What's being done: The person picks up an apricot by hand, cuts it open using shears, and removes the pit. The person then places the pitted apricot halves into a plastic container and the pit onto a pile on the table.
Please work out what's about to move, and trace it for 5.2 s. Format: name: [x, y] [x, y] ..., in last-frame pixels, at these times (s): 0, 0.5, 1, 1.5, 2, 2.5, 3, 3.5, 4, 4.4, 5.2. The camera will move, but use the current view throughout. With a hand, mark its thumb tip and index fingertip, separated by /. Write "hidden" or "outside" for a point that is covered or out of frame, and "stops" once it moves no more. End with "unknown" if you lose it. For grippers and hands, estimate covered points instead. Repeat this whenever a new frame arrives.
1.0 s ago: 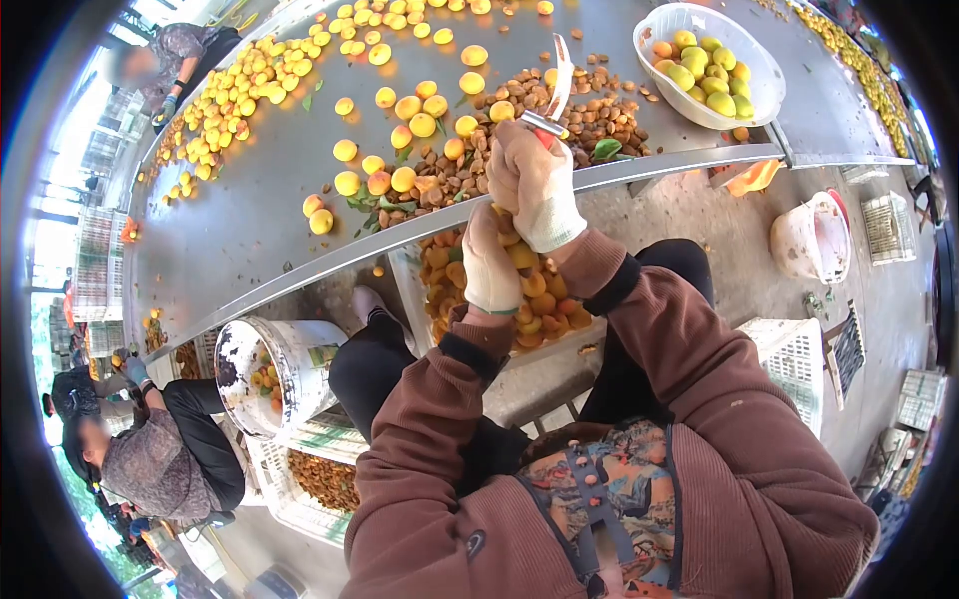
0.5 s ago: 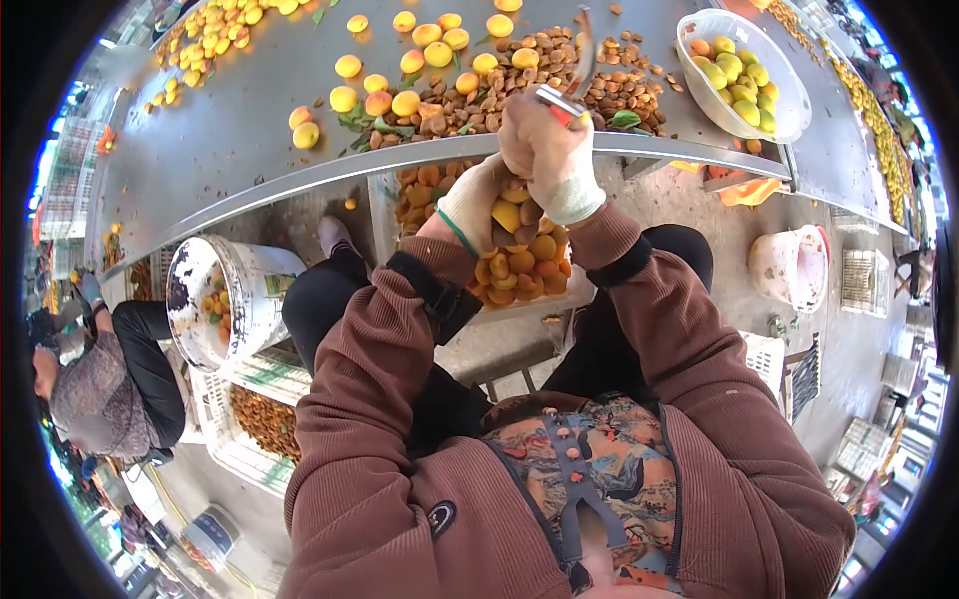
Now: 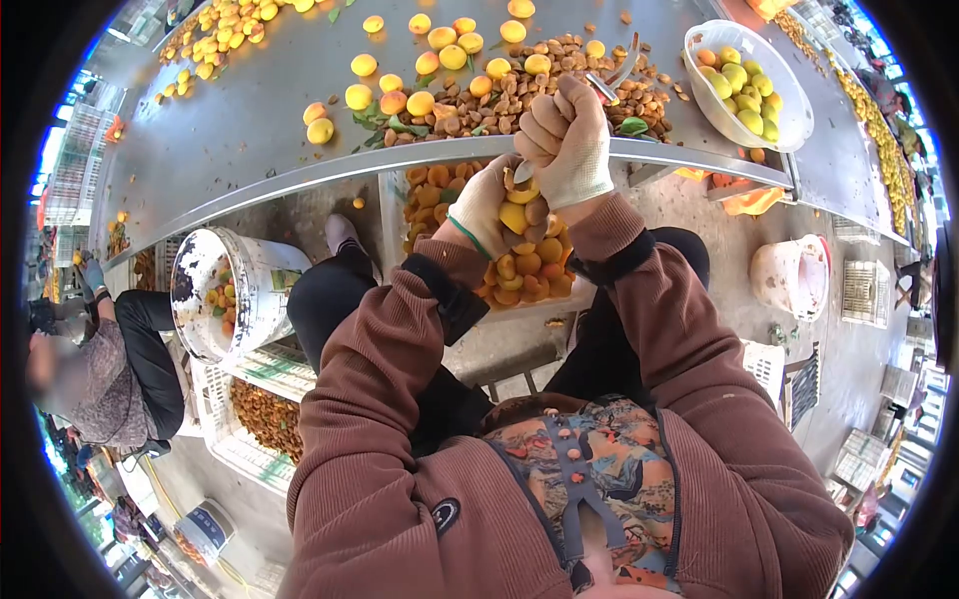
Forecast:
red-handled cutting tool: [607, 87] [477, 154] [483, 155] [644, 57] [599, 80] [478, 120] [489, 112] [474, 147] [476, 148] [487, 129] [487, 123]
split yellow-orange apricot: [517, 201] [490, 200] [485, 210] hidden hidden hidden hidden hidden hidden hidden hidden
yellow apricot: [319, 130] [319, 130] [319, 130] [319, 130] [321, 127] [398, 104] [453, 129] [448, 120] [440, 125] [459, 133] [461, 117]
left hand: [520, 160]/[535, 170] [474, 140]/[500, 142] [469, 148]/[494, 153] [450, 201]/[441, 192] [329, 128]/[310, 123] [364, 94]/[409, 88] [464, 126]/[465, 108] [468, 128]/[457, 98] [457, 130]/[450, 121] [488, 145]/[472, 127] [470, 114]/[462, 109]
right hand: [567, 77]/[579, 120] [485, 177]/[501, 147] [479, 189]/[502, 164] [619, 62]/[614, 69] [578, 87]/[574, 99] [483, 141]/[469, 142] [489, 133]/[464, 137] [480, 169]/[461, 156] [481, 170]/[466, 161] [497, 150]/[473, 147] [477, 142]/[472, 143]

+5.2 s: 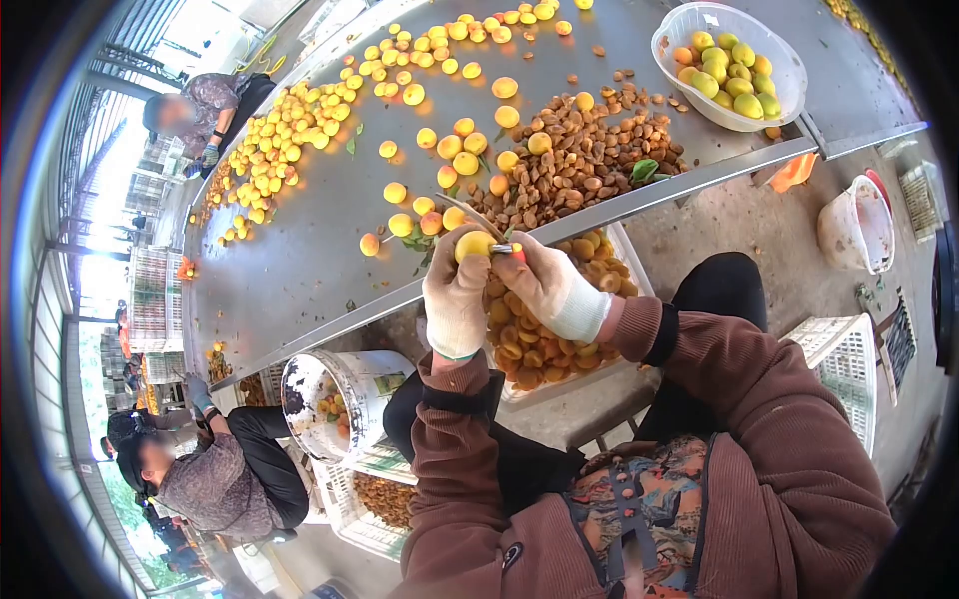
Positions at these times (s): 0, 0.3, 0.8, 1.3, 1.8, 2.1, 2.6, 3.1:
red-handled cutting tool: [499, 244] [494, 242] [484, 258] [485, 256] [489, 266] [487, 252] [488, 254] [486, 264]
yellow apricot: [475, 249] [464, 246] [443, 244] [445, 235] [453, 250] [453, 237] [452, 233] [455, 249]
left hand: [477, 252]/[478, 234] [477, 243]/[457, 228] [412, 256]/[455, 226] [436, 231]/[447, 215] [408, 250]/[457, 227] [450, 244]/[433, 214] [457, 230]/[454, 211] [422, 246]/[467, 222]
right hand: [494, 267]/[495, 262] [496, 264]/[510, 241] [486, 282]/[491, 268] [485, 279]/[487, 254] [489, 284]/[489, 248] [484, 274]/[479, 267] [484, 275]/[475, 239] [481, 281]/[489, 254]

